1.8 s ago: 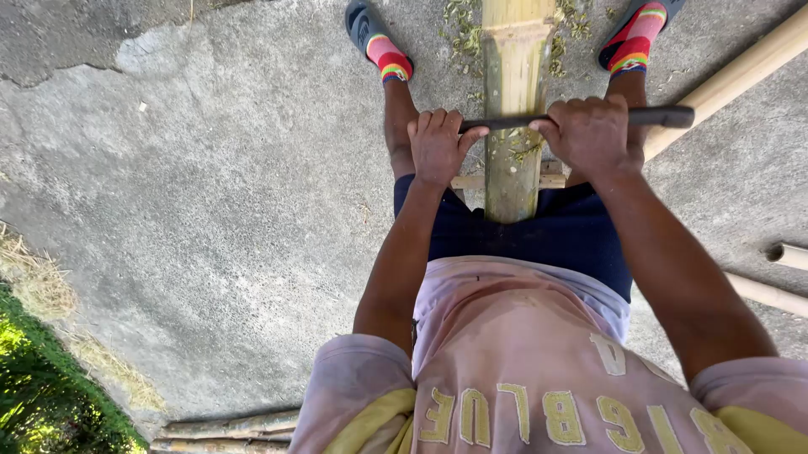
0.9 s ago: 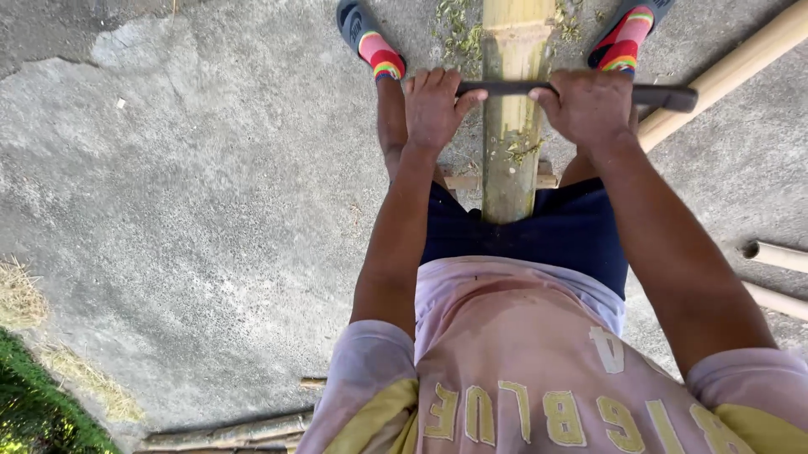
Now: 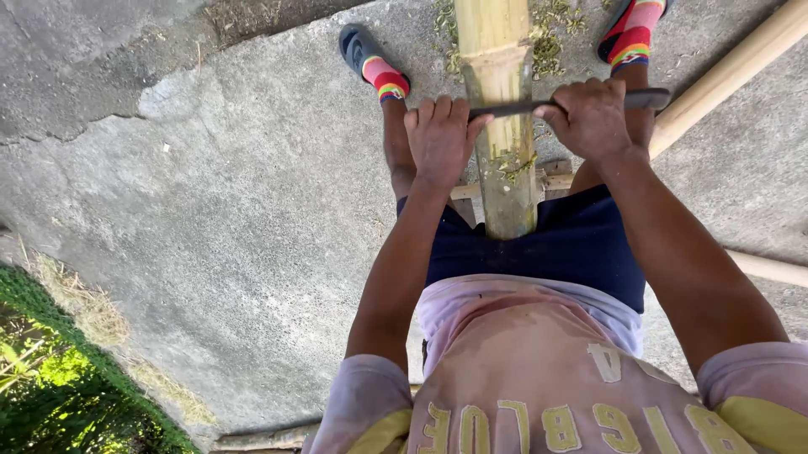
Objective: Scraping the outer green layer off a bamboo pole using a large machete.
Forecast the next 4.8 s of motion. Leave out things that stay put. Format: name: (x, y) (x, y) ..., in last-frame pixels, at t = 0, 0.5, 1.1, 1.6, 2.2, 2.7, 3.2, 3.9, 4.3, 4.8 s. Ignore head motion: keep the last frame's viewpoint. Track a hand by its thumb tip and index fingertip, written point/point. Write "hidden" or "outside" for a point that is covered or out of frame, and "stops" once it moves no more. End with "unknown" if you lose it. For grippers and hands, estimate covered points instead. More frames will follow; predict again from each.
large machete with black handle: (537, 107) (535, 93) (538, 84) (544, 58) (560, 62) (566, 127) (565, 137) (564, 141) (563, 166) (557, 89)
left hand: (491, 116)/(462, 110) (492, 101)/(461, 97) (485, 92)/(455, 82) (484, 70)/(452, 64) (485, 85)/(457, 76) (498, 139)/(473, 134) (502, 144)/(476, 129) (496, 149)/(472, 145) (478, 177)/(471, 161) (461, 91)/(456, 89)
right hand: (539, 103)/(565, 111) (530, 100)/(560, 109) (535, 86)/(563, 96) (544, 72)/(567, 72) (552, 79)/(582, 75) (558, 130)/(597, 141) (559, 140)/(597, 149) (552, 142)/(587, 153) (573, 180)/(579, 151) (609, 73)/(630, 84)

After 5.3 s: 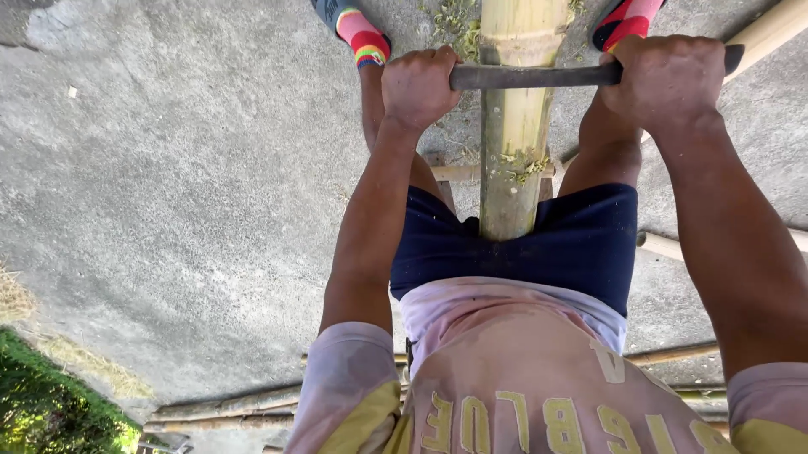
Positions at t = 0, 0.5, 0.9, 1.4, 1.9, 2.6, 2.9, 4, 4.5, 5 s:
large machete with black handle: (562, 77) (562, 94) (559, 84) (554, 66) (553, 70) (546, 129) (546, 97) (527, 97) (520, 82) (516, 88)
left hand: (456, 72)/(449, 70) (453, 80)/(448, 76) (446, 72)/(441, 66) (450, 56)/(439, 58) (444, 57)/(436, 55) (450, 123)/(445, 122) (442, 94)/(438, 92) (450, 86)/(448, 81) (447, 70)/(445, 64) (458, 62)/(455, 62)
right hand: (619, 67)/(634, 79) (615, 77)/(626, 88) (620, 71)/(627, 86) (609, 52)/(624, 70) (613, 58)/(620, 71) (592, 115)/(607, 126) (593, 87)/(604, 91) (568, 85)/(583, 100) (564, 76)/(570, 86) (555, 87)/(564, 100)

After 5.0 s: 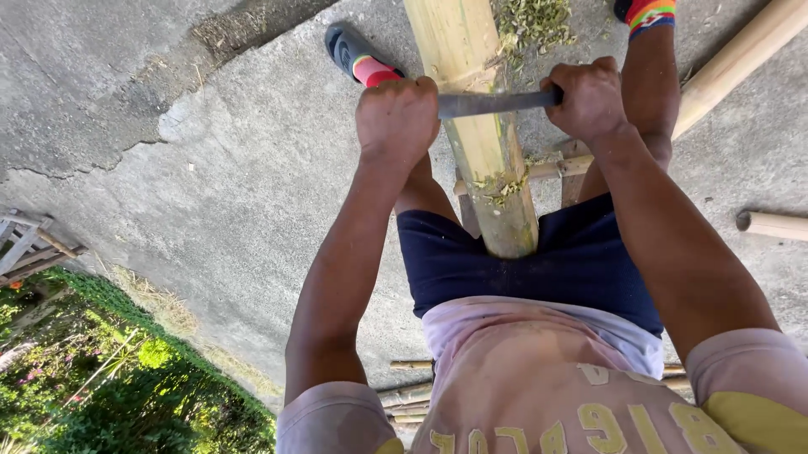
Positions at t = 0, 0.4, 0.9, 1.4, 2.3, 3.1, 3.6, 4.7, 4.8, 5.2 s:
large machete with black handle: (492, 103) (490, 106) (483, 101) (476, 108) (472, 105) (479, 135) (479, 132) (476, 136) (471, 103) (485, 142)
left hand: (419, 101)/(415, 103) (416, 111)/(414, 110) (417, 96)/(414, 96) (415, 104)/(412, 107) (409, 103)/(406, 107) (416, 138)/(411, 140) (413, 137)/(407, 135) (405, 139)/(402, 134) (397, 106)/(393, 104) (417, 145)/(413, 143)
right hand: (546, 86)/(558, 96) (542, 91)/(548, 100) (536, 100)/(534, 93) (528, 103)/(536, 108) (525, 105)/(535, 110) (533, 124)/(541, 128) (533, 118)/(537, 119) (532, 117)/(535, 118) (529, 104)/(533, 109) (537, 114)/(548, 123)

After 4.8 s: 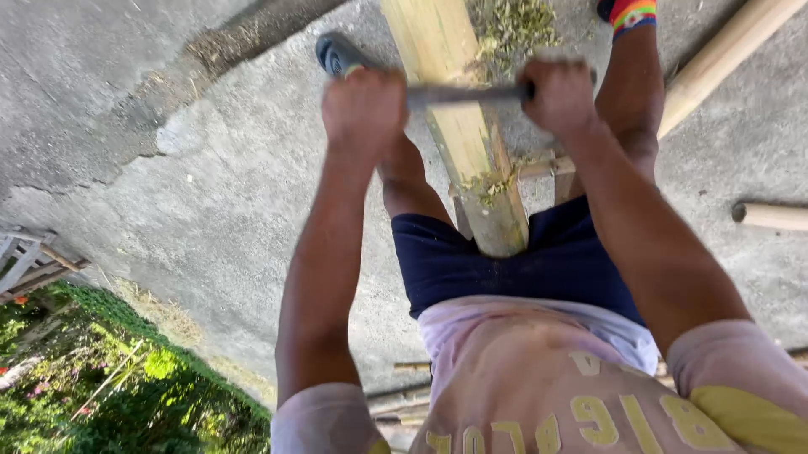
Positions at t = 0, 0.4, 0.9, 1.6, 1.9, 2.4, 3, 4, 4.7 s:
large machete with black handle: (462, 95) (477, 134) (458, 102) (469, 64) (464, 81) (460, 108) (472, 77) (492, 91) (500, 78)
left hand: (387, 101)/(383, 98) (408, 139)/(405, 137) (442, 119)/(424, 114) (428, 103)/(442, 107) (434, 108)/(444, 108) (435, 106)/(439, 107) (440, 108)/(446, 110) (441, 106)/(448, 112) (436, 106)/(441, 109)
right hand: (522, 94)/(526, 98) (529, 103)/(542, 112) (524, 110)/(536, 106) (527, 105)/(536, 105) (526, 107)/(532, 107) (524, 118)/(529, 117) (525, 106)/(534, 108) (529, 127)/(534, 130) (532, 131)/(533, 129)

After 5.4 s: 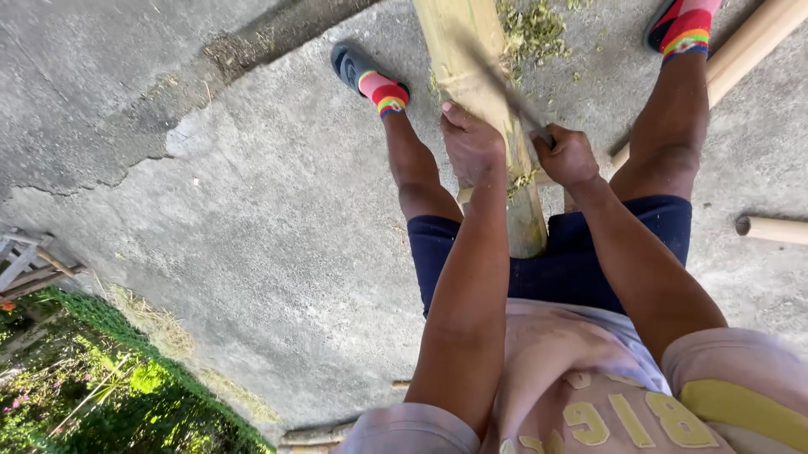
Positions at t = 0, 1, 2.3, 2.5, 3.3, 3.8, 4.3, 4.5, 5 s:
large machete with black handle: (508, 95) (487, 121) (495, 110) (517, 96) (501, 107) (557, 53) (488, 82) (473, 95) (485, 85)
right hand: (534, 142)/(539, 142) (534, 143)/(540, 144) (529, 146)/(536, 149) (534, 144)/(544, 150) (528, 144)/(537, 149) (562, 92)/(578, 89) (519, 134)/(533, 141) (520, 130)/(532, 144) (527, 129)/(539, 142)

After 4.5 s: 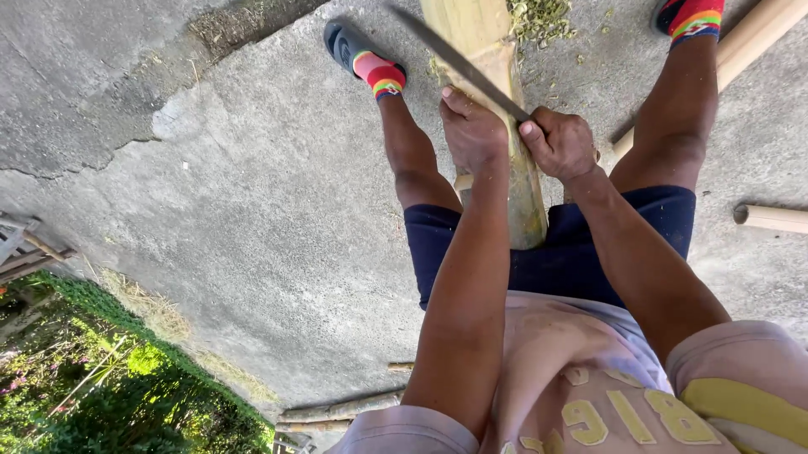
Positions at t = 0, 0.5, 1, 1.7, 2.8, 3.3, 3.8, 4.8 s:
large machete with black handle: (477, 79) (490, 68) (486, 89) (493, 86) (489, 61) (490, 56) (472, 64) (491, 57)
right hand: (525, 116)/(537, 131) (532, 115)/(544, 130) (530, 126)/(541, 140) (532, 131)/(545, 146) (526, 113)/(550, 123) (520, 109)/(540, 122) (521, 114)/(543, 133) (528, 86)/(559, 71)

